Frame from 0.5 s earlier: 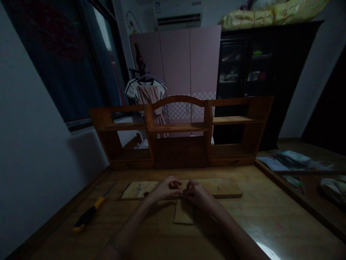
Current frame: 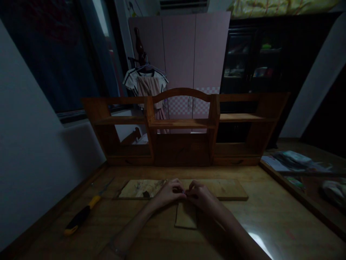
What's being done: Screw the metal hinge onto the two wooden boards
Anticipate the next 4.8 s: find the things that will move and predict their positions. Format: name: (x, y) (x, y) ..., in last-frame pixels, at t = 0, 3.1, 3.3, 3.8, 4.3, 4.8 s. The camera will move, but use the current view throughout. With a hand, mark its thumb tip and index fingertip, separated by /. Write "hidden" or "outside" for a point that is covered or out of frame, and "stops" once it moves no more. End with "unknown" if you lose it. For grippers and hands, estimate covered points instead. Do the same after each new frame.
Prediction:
yellow and black screwdriver: (86, 211) (167, 146) (200, 154) (190, 161) (187, 165) (187, 164)
right hand: (186, 198)/(185, 198) (147, 155)/(154, 139) (188, 158)/(193, 139) (188, 164)/(188, 152) (187, 166)/(186, 154) (186, 165)/(186, 154)

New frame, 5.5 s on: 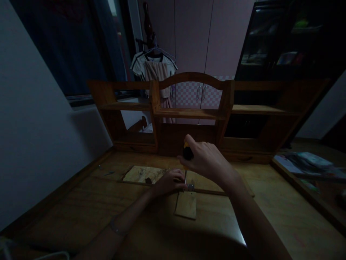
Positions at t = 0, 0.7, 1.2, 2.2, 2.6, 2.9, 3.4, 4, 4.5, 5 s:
left hand: (188, 187)/(185, 185) (187, 194)/(186, 184) unknown
right hand: (183, 157)/(187, 147) (185, 154)/(185, 148) (184, 150)/(190, 146) (193, 153)/(183, 140) (183, 150)/(188, 145) (183, 154)/(181, 146) (184, 146)/(188, 143) (185, 144)/(188, 141) (183, 143)/(187, 140) (186, 144)/(186, 137)

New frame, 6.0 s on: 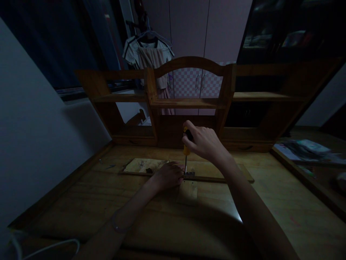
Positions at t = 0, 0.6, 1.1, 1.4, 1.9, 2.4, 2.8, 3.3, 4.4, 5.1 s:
yellow and black screwdriver: (187, 145) (188, 145) (187, 145) (187, 145) (186, 145) (187, 145) (187, 145) (186, 146) (189, 140) (213, 128)
left hand: (182, 179)/(183, 175) (182, 179)/(183, 174) (183, 179)/(185, 170) (182, 181)/(184, 166) (183, 180)/(184, 166) (182, 179)/(184, 166) (183, 179)/(185, 166) (183, 179)/(185, 166) (184, 179)/(185, 166) (150, 146)/(151, 144)
right hand: (185, 136)/(187, 131) (182, 134)/(189, 131) (184, 136)/(181, 124) (182, 135)/(181, 126) (180, 135)/(182, 126) (177, 137)/(183, 130) (183, 138)/(178, 124) (183, 138)/(179, 128) (186, 133)/(183, 117) (215, 118)/(215, 98)

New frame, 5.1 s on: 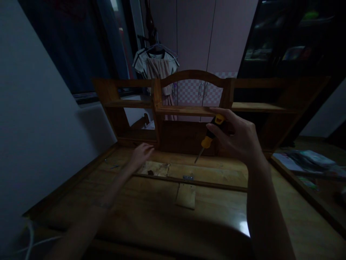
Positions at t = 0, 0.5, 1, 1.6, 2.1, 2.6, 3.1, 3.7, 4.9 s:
yellow and black screwdriver: (210, 135) (221, 134) (223, 134) (211, 140) (209, 141) (201, 150) (198, 150) stops
small metal screw: (106, 160) hidden hidden (190, 176) (191, 177) stops
right hand: (211, 127)/(212, 110) (222, 124)/(224, 107) (225, 123)/(226, 107) (208, 130)/(209, 119) (207, 131)/(208, 121) (198, 142)/(202, 137) (193, 143)/(198, 139) (192, 144)/(196, 138) (192, 143)/(195, 141)

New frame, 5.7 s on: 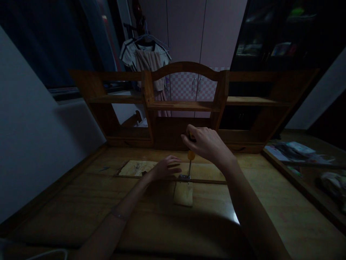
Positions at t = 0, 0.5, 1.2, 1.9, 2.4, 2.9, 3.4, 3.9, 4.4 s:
left hand: (180, 172)/(183, 163) (177, 185)/(182, 164) (175, 181)/(181, 162) (176, 183)/(181, 175) stops

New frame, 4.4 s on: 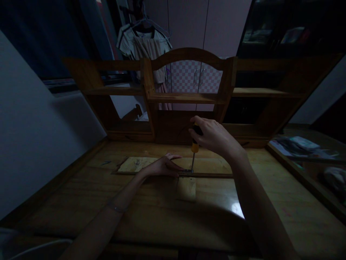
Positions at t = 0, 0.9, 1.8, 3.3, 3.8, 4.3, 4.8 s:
right hand: (192, 130)/(191, 123) (191, 134)/(191, 125) (193, 132)/(191, 127) (191, 131)/(195, 127) (188, 132)/(198, 128) (189, 130)/(201, 126) (190, 130)/(202, 127)

